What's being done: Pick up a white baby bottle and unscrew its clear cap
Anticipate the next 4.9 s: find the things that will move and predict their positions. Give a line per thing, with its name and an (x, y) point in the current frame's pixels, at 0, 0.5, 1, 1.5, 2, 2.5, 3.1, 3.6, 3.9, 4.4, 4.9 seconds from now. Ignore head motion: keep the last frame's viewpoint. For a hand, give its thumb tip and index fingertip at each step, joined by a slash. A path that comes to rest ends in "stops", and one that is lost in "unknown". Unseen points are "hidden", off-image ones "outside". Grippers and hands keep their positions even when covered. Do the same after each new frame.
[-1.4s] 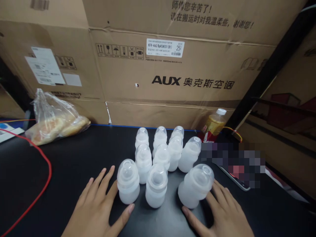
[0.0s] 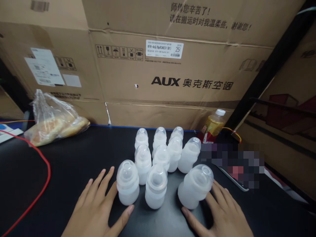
white baby bottle: (194, 189) (194, 189) (195, 186) (196, 183) stops
clear bottle cap: (203, 175) (203, 175) (205, 172) (206, 170) stops
right hand: (187, 204)/(195, 182) (189, 204)/(196, 182) (190, 202)/(195, 181) (191, 201)/(193, 183) (191, 202)/(193, 183) (192, 202)/(193, 183) (191, 202)/(193, 183) (192, 203)/(193, 184) (191, 201)/(193, 183) (190, 202)/(193, 183) (200, 196)/(205, 180)

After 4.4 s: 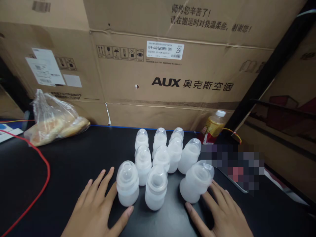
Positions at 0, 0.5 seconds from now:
right hand: (190, 203)/(193, 184) (199, 197)/(204, 181)

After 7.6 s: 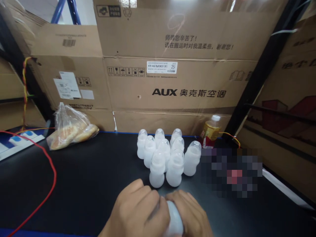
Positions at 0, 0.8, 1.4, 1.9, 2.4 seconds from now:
white baby bottle: (174, 221) (176, 207) (187, 202) stops
clear bottle cap: hidden (154, 205) (156, 198) (150, 195) (154, 193)
left hand: (167, 207)/(163, 209) (163, 203)/(157, 205) (157, 202)/(161, 191) (143, 202)/(157, 196) (149, 195)/(158, 195)
right hand: (172, 209)/(165, 204) (181, 201)/(174, 197) (182, 203)/(179, 197) stops

